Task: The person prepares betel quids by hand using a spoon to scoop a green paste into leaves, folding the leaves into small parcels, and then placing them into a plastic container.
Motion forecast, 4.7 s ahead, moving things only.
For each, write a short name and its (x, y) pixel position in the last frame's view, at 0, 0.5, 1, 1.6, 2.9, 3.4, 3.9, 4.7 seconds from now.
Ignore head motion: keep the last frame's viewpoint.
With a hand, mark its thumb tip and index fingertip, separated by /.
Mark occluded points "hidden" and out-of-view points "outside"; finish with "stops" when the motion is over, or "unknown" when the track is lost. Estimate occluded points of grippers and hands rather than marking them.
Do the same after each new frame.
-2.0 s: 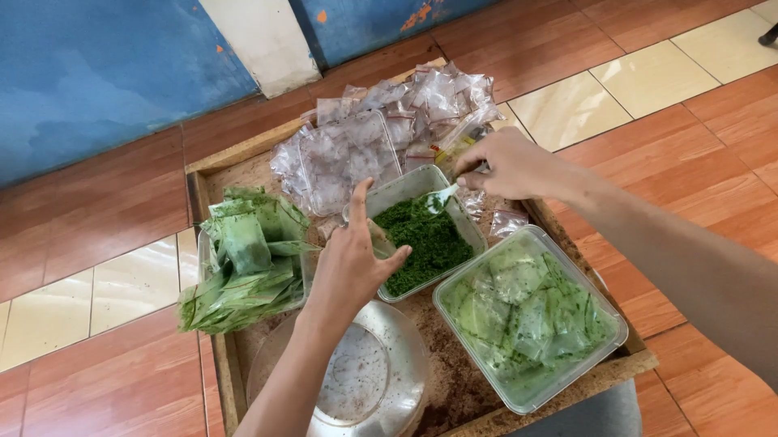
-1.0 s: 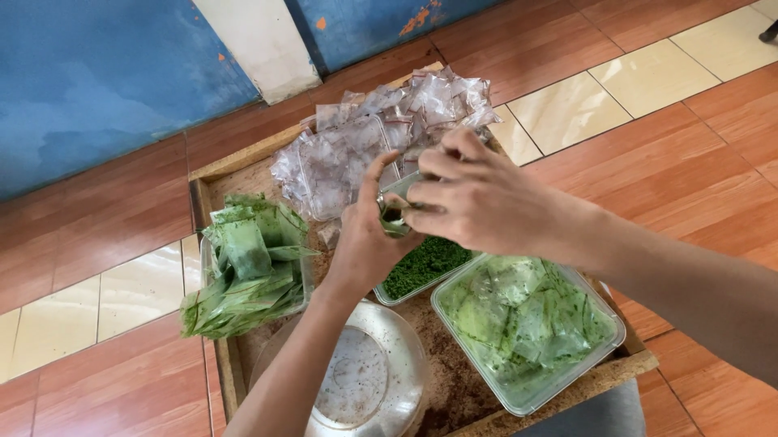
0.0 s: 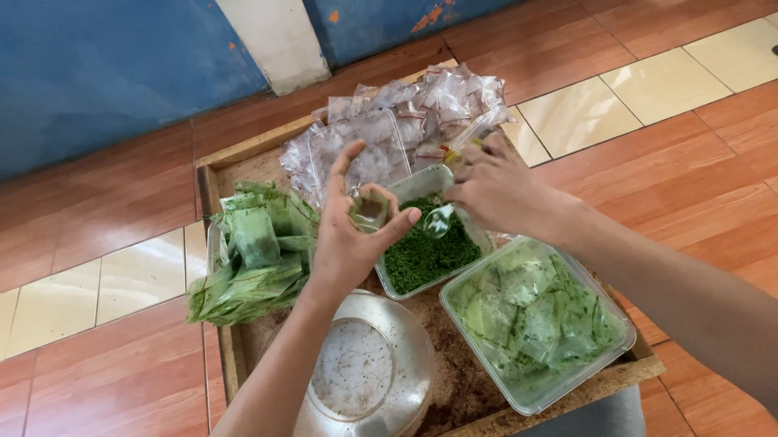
small white plastic spoon: (445, 214) (422, 244) (440, 203) (416, 198) (436, 143) (439, 221) (439, 226) (448, 188)
small green-stained zip bag: (371, 214) (372, 215) (368, 212) (396, 214) (384, 219) (382, 221) (377, 217) (377, 214)
left hand: (420, 219)/(361, 146) (414, 214)/(365, 148) (412, 217)/(356, 150) (434, 223)/(395, 150) (422, 219)/(391, 155) (424, 222)/(396, 160) (417, 215)/(381, 154) (415, 218)/(378, 159)
right hand: (462, 205)/(461, 201) (430, 237)/(442, 232) (455, 192)/(446, 186) (440, 185)/(432, 188) (480, 128)/(463, 126) (457, 213)/(452, 216) (460, 215)/(460, 221) (475, 180)/(461, 181)

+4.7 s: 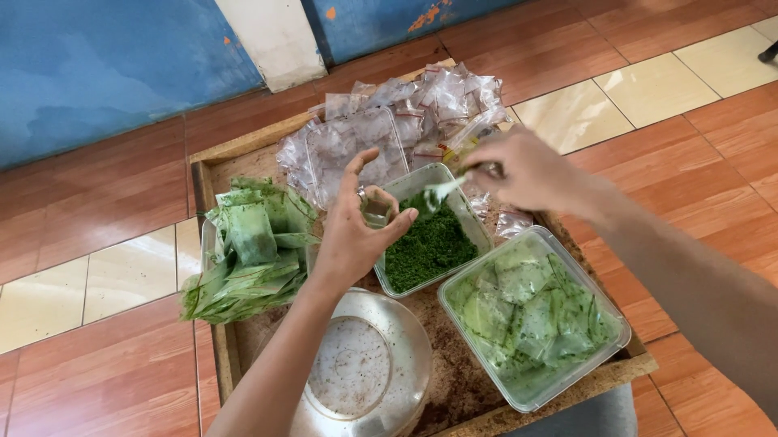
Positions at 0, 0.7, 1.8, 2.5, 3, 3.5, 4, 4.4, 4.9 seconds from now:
small white plastic spoon: (447, 187) (424, 194) (431, 192) (452, 189) (429, 216) (421, 229) (452, 191) (435, 187) hidden
small green-stained zip bag: (377, 212) (408, 216) (405, 227) (377, 233) (340, 201) (366, 207) (374, 211) (413, 216) (407, 247)
left hand: (415, 217)/(378, 157) (447, 226)/(418, 144) (442, 239)/(431, 161) (375, 210)/(364, 116) (399, 200)/(344, 119) (409, 205)/(373, 136) (416, 225)/(365, 140) (452, 232)/(406, 138) (439, 267)/(439, 159)
right hand: (474, 179)/(461, 181) (448, 172)/(444, 190) (467, 161)/(456, 185) (481, 181)/(459, 170) (457, 197)/(446, 201) (430, 215)/(423, 216) (475, 178)/(468, 182) (468, 176)/(444, 168) (439, 217)/(430, 233)

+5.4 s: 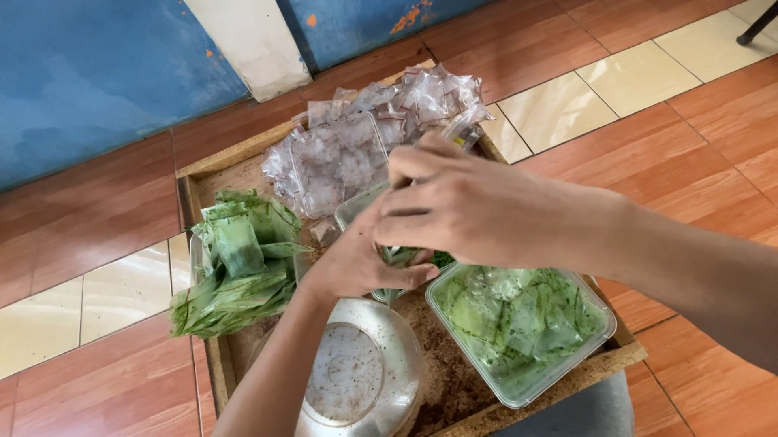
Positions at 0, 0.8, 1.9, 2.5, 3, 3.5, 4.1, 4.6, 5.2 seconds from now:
small white plastic spoon: hidden (396, 218) (426, 228) (436, 211) (413, 187) (402, 214) (397, 216) (422, 194) (417, 215)
small green-stained zip bag: (391, 263) (378, 246) (337, 224) (350, 219) (393, 219) (395, 242) (389, 241) (331, 230) (349, 294)
left hand: (435, 280)/(434, 192) (415, 261)/(394, 154) (381, 225)/(319, 138) (387, 231)/(326, 137) (423, 230)/(363, 129) (433, 255)/(399, 131) (430, 251)/(387, 127) (369, 222)/(300, 129) (321, 292)/(249, 142)
right hand: (409, 231)/(377, 235) (422, 189)/(410, 207) (437, 217)/(442, 220) (457, 190)/(449, 193) (435, 170)/(427, 168) (423, 195)/(418, 210) (425, 208)/(423, 214) (444, 186)/(439, 181) (393, 315)/(372, 291)

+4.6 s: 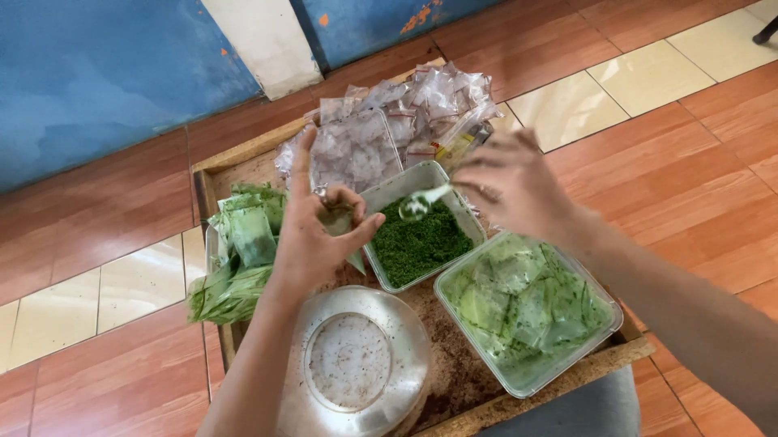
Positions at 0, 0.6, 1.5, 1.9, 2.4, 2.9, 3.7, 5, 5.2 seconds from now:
small white plastic spoon: (433, 195) (421, 214) stops
small green-stained zip bag: (342, 231) (361, 294) (416, 289) (410, 312) (420, 291) (399, 303) (297, 310) (313, 308) (285, 292)
left hand: (379, 224)/(312, 130) (334, 294)/(264, 143) (424, 330)/(410, 299) (432, 338)/(416, 309) (422, 329)/(417, 310) (395, 317)/(376, 285) (276, 337)/(244, 327) (291, 314)/(251, 290) (272, 303)/(230, 270)
right hand: (455, 188)/(449, 183) (404, 317)/(383, 293) (441, 323)/(432, 291) (432, 331)/(419, 312) (442, 314)/(437, 311) (428, 329)/(413, 308) (440, 312)/(431, 282) (447, 303)/(438, 284) (450, 303)/(438, 283)

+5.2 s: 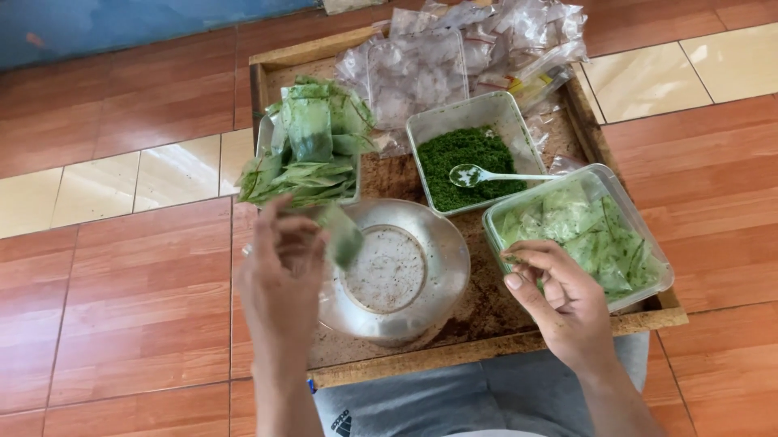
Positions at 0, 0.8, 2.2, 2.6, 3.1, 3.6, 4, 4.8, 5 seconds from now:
small green-stained zip bag: (337, 233) (304, 118) stops
small green-stained zip bag: hidden hidden hidden hidden hidden (547, 248) (551, 243) (537, 266) (531, 271)
left hand: (323, 242)/(289, 198) (274, 116)/(251, 80) (439, 178)/(440, 167) (440, 185)/(422, 132) (457, 179)/(445, 122) (452, 177)/(446, 122) (514, 236)/(508, 178) (547, 302)/(539, 233) (547, 298)/(535, 236)
right hand: (514, 282)/(504, 259) (515, 287)/(504, 264) (534, 262)/(534, 235) (531, 270)/(533, 231) (528, 265)/(524, 233) (525, 253)/(527, 227) (566, 244)/(591, 210) (569, 277)/(569, 252) (598, 264)/(589, 275)

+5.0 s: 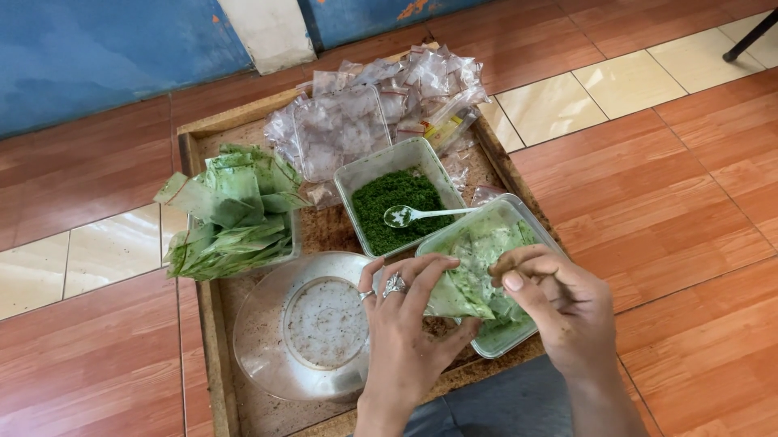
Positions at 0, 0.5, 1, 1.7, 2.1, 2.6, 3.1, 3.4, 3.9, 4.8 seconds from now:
small white plastic spoon: (419, 214) (419, 214) (419, 214) (419, 214) (418, 220) (425, 202) (413, 227) (411, 230) (419, 211) (438, 148)
small green-stained zip bag: (458, 295) (450, 301) (448, 298) (414, 303) (328, 268) (321, 251) (332, 245) (338, 242) (343, 234) (393, 195)
left hand: (478, 318)/(454, 263) (472, 319)/(452, 278) (461, 319)/(449, 266) (415, 297)/(427, 280) (377, 265)/(372, 266) (376, 243)/(364, 241) (383, 244)/(372, 243) (387, 246)/(373, 235) (387, 238)/(374, 226) (431, 216)/(399, 167)
right hand: (508, 280)/(505, 291) (503, 278)/(482, 269) (458, 323)/(468, 313) (458, 396)/(417, 320) (437, 227)/(430, 205) (451, 203)/(450, 195) (424, 217)/(425, 226) (419, 225)/(417, 230) (438, 209)/(432, 209) (463, 141)/(454, 136)

